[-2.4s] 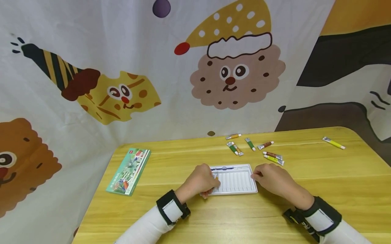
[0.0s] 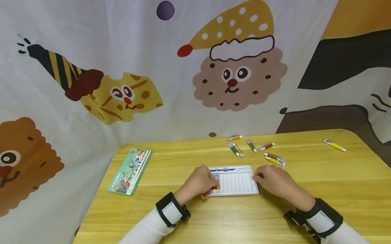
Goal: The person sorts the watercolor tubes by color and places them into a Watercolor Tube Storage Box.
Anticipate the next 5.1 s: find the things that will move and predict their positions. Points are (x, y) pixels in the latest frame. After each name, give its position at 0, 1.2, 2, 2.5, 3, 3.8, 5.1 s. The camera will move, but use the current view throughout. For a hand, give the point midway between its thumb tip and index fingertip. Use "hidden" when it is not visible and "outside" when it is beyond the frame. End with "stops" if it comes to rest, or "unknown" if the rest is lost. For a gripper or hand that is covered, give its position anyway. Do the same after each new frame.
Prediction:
ochre paint tube: (239, 150) (239, 150) (239, 151) (235, 149) (222, 173) (222, 174) (222, 185)
left hand: (218, 189) (208, 188) (208, 184) (211, 167) (226, 175) (226, 178) (221, 184)
right hand: (256, 181) (243, 152) (242, 154) (236, 153) (232, 169) (234, 167) (258, 180)

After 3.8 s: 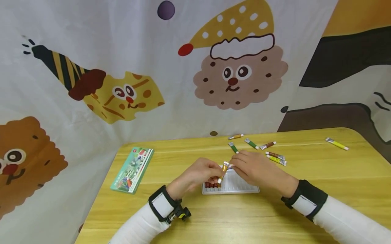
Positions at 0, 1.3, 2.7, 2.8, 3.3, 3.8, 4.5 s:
ochre paint tube: (223, 172) (223, 183) stops
left hand: (227, 176) (222, 182) (222, 185) (222, 184) (222, 182) (220, 180) (213, 176)
right hand: (234, 165) (259, 178) (257, 178) (257, 178) (257, 178) (245, 145) (240, 143)

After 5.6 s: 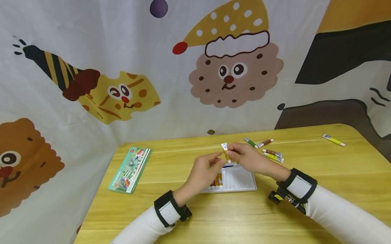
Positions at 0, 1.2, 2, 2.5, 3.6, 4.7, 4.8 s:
golden yellow paint tube: (227, 153) (222, 177) (224, 181) stops
left hand: (226, 157) (225, 173) (223, 178) (223, 180) (209, 175) (200, 185) (200, 185)
right hand: (231, 155) (256, 171) (255, 176) stops

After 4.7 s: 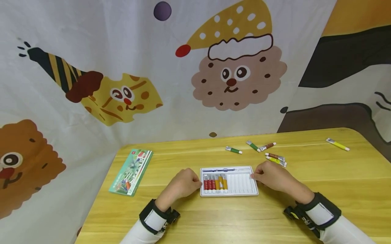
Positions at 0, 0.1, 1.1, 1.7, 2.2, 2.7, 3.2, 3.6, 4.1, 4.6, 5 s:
green paint tube: (234, 150) (234, 150) (234, 150) (234, 150) (233, 148) (233, 148) (234, 145) (237, 150) (232, 174) (230, 183) (229, 185)
right hand: (256, 180) (256, 180) (255, 174) (237, 149) (237, 153) (236, 151) (238, 151) (240, 155) (234, 179) (232, 187) (230, 186)

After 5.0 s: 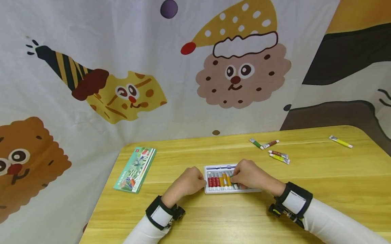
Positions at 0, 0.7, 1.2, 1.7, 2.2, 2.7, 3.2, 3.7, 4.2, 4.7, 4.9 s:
green paint tube: (257, 144) (257, 144) (257, 144) (257, 144) (256, 143) (255, 143) (254, 143) (254, 135) (251, 142) (243, 162) (240, 169)
right hand: (234, 182) (236, 185) (236, 186) (236, 177) (246, 147) (259, 147) (260, 146) (258, 138) (252, 145) (242, 164) (240, 171)

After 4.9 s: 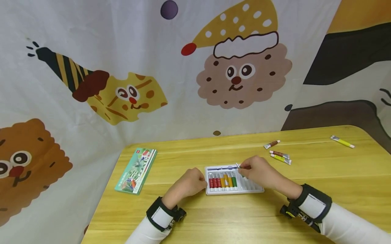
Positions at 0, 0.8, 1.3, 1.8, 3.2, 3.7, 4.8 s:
green paint tube: (241, 170) (238, 180) stops
right hand: (241, 172) (239, 183) (241, 183) (242, 184) (247, 177) (279, 159) (287, 167)

